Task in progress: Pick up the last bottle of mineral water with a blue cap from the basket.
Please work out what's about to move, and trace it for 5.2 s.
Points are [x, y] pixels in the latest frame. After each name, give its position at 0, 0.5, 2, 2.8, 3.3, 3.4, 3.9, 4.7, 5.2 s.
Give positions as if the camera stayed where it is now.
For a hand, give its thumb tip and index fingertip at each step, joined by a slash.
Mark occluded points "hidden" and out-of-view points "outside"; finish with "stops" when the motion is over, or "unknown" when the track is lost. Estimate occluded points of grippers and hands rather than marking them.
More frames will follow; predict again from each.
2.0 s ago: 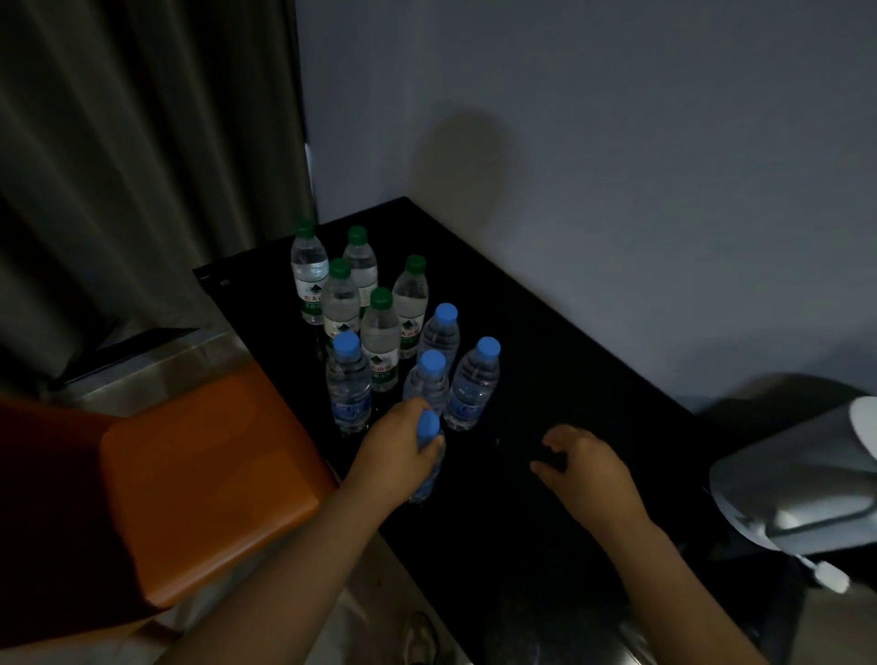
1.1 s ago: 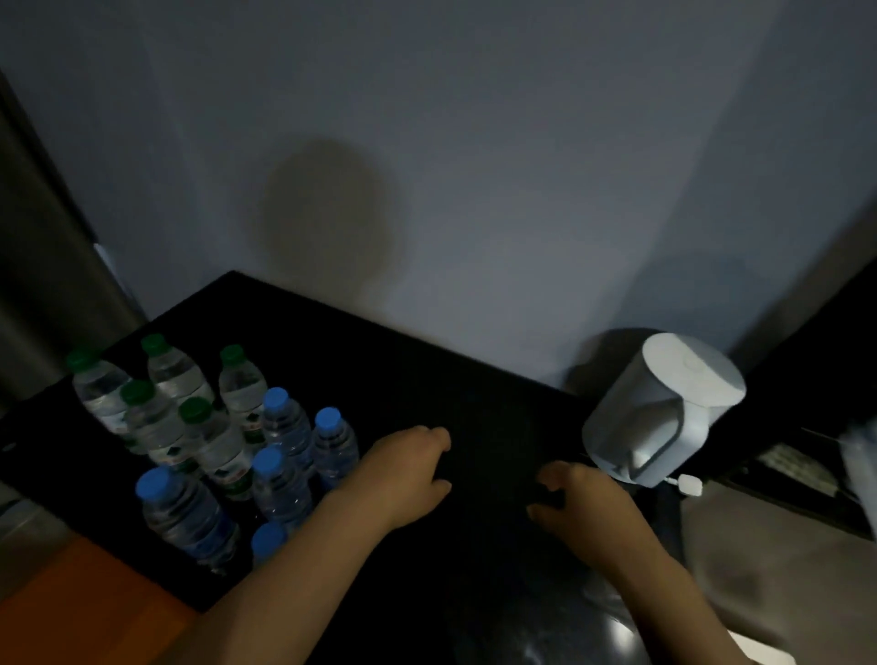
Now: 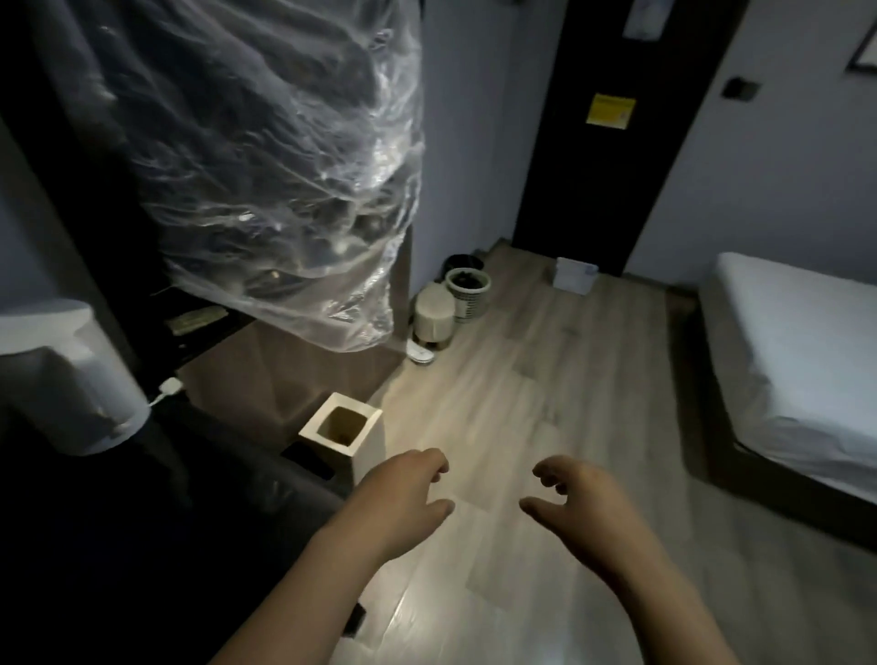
left hand: [460, 491]/[455, 459] [651, 465]/[642, 437] [644, 231]/[640, 226] [614, 192]/[612, 190] [623, 183]/[621, 181] [624, 182]/[622, 181] [612, 174]/[610, 173] [614, 165]/[615, 164] [611, 167]/[611, 167]
right hand: [518, 500]/[529, 467] [710, 490]/[716, 466] [670, 239]/[675, 235] [632, 202]/[638, 201] [640, 190]/[644, 189] [640, 188]/[644, 188] [628, 181]/[631, 181] stops

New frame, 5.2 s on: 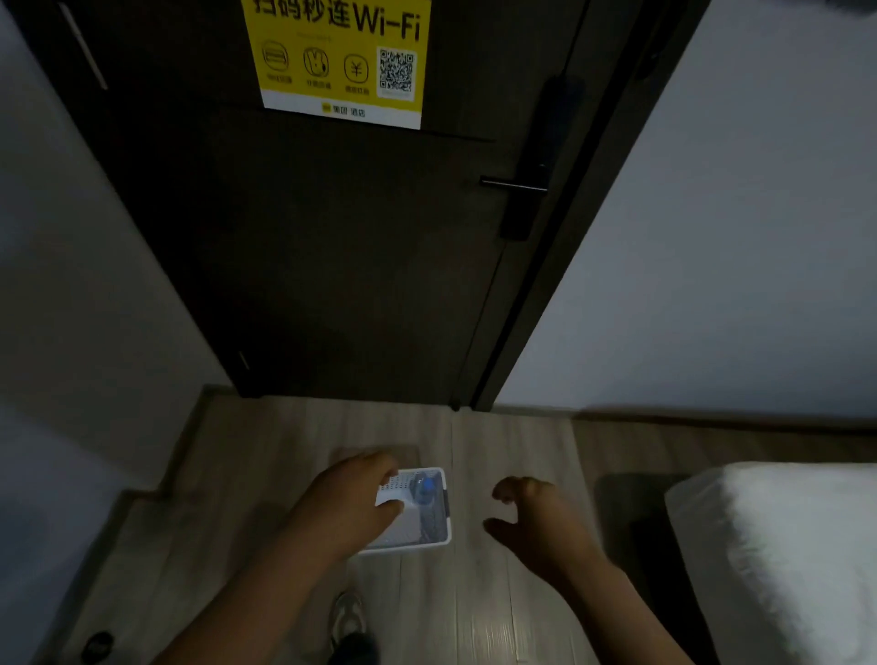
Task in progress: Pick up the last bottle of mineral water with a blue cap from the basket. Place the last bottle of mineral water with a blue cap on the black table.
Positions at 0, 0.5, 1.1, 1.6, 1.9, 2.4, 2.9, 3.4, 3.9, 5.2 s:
blue-capped water bottle: [423, 491] [423, 491] [423, 491] [423, 491] [424, 490] [427, 489] [416, 476] [400, 436] [403, 395] hidden
left hand: [401, 496]/[400, 467] [374, 450]/[369, 441] [379, 476]/[372, 467] [379, 488]/[374, 481] [378, 498]/[373, 491] [376, 496]/[371, 488] [369, 478]/[364, 473] [353, 469]/[346, 463] [355, 456]/[345, 455] unknown
right hand: [481, 516]/[484, 484] [451, 460]/[456, 443] [438, 471]/[443, 460] [425, 483]/[430, 473] [422, 488]/[427, 475] [423, 486]/[429, 475] [412, 473]/[418, 460] [400, 436]/[405, 416] [403, 394]/[399, 368] unknown

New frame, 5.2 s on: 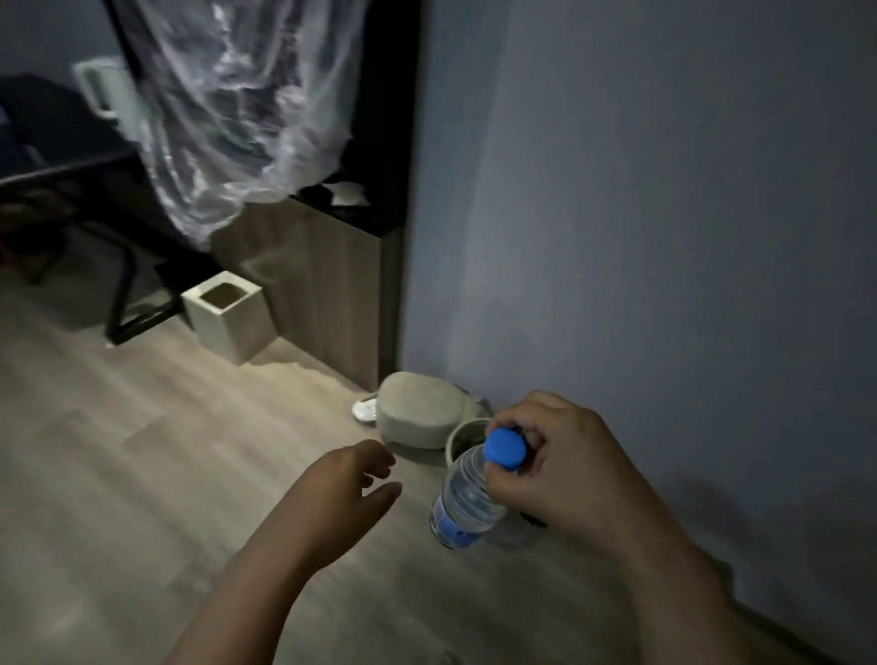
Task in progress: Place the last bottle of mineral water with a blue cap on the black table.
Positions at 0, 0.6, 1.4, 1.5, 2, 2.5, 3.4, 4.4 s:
blue-capped water bottle: [473, 495] [256, 297] [54, 193] [31, 184] outside outside outside outside
left hand: [403, 479]/[400, 453] [204, 330]/[198, 322] outside outside outside outside outside outside
right hand: [484, 475]/[483, 447] [248, 271]/[241, 256] [35, 158]/[31, 152] [13, 149]/[8, 143] outside outside outside outside

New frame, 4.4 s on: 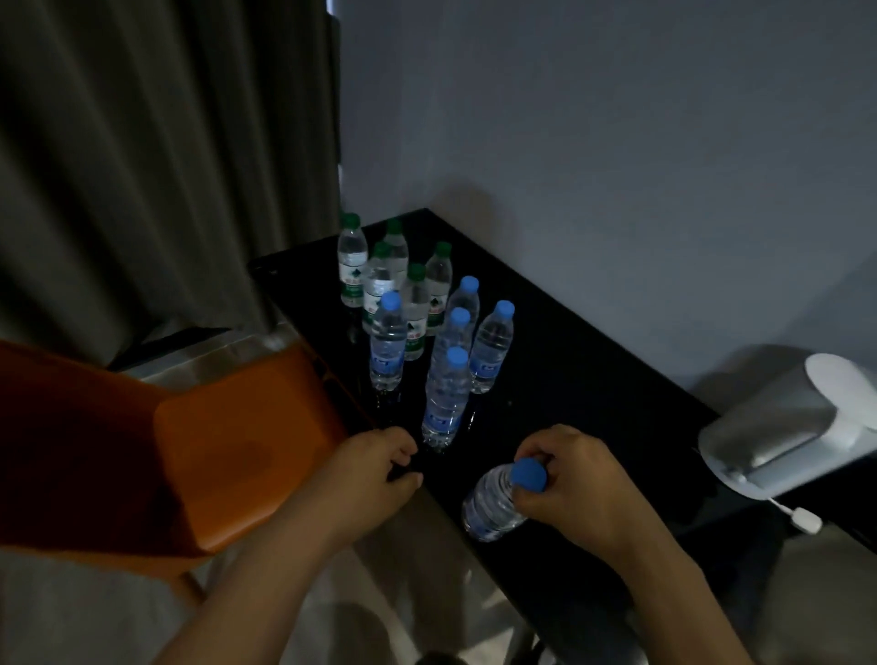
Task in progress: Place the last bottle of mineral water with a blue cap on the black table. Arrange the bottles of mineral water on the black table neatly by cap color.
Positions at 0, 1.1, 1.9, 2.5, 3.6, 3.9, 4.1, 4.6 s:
blue-capped water bottle: [499, 500] [498, 400] [490, 399] [490, 399] hidden hidden hidden hidden
green-capped water bottle: [352, 262] [352, 262] [352, 262] [352, 262] [358, 251] [381, 227] [400, 210] [434, 193]
green-capped water bottle: [395, 252] [395, 252] [395, 252] [395, 252] [392, 246] [415, 221] [431, 203] [454, 197]
left hand: [419, 474]/[420, 450] [418, 359]/[418, 348] [368, 271]/[376, 264] [325, 224]/[330, 219] [363, 227]/[361, 221] [384, 207]/[386, 201] [404, 190]/[407, 185] [439, 175]/[440, 170]
right hand: [515, 496]/[512, 472] [499, 380]/[501, 366] [442, 290]/[448, 275] [396, 223]/[400, 214] [396, 230]/[405, 227] [419, 203]/[428, 203] [438, 187]/[445, 186] [462, 178]/[470, 179]

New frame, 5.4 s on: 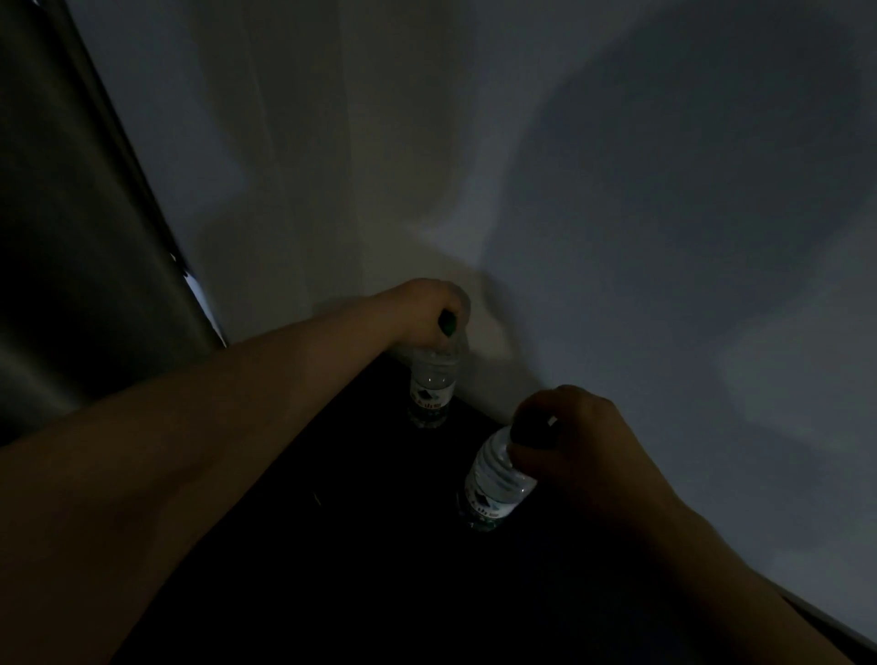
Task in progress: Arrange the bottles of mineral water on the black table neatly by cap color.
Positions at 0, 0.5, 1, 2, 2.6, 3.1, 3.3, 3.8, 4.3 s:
green-capped water bottle: [500, 476] [502, 439] [492, 420] [479, 399] stops
left hand: [447, 344]/[453, 323] [435, 339]/[449, 326] [436, 348]/[449, 326] [441, 342]/[453, 319] [437, 342]/[449, 326] [454, 352]/[464, 309] [435, 387]/[441, 339] outside/[389, 640] outside
right hand: [518, 435]/[527, 423] [516, 400]/[519, 393] [500, 378]/[505, 368] [489, 358]/[498, 354] [499, 381]/[520, 352] [538, 477]/[542, 449] [543, 497]/[542, 463] outside outside

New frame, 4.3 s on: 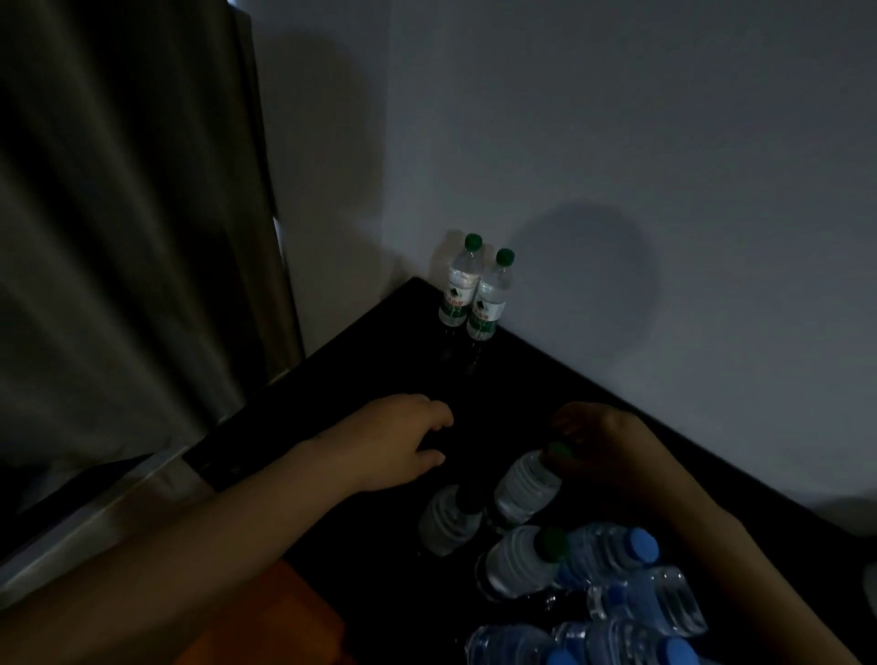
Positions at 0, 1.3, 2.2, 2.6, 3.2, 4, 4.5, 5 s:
green-capped water bottle: [528, 487] [538, 450] [551, 324] [542, 305] [532, 301] [560, 297] stops
green-capped water bottle: [451, 518] [448, 478] [464, 388] [461, 380] [456, 371] [497, 370] [556, 360] [569, 343]
left hand: [450, 453]/[459, 419] [468, 464]/[462, 444] [482, 368]/[482, 353] [475, 360]/[477, 346] [469, 352]/[471, 339] [520, 345]/[515, 332] [575, 342]/[581, 332] [586, 324]/[595, 322]
right hand: [542, 454]/[546, 419] [547, 424]/[561, 418] [559, 306]/[576, 309] [549, 287]/[565, 291] [540, 283]/[553, 289] [567, 381]/[578, 375] [608, 425]/[611, 419] [611, 426]/[610, 416]

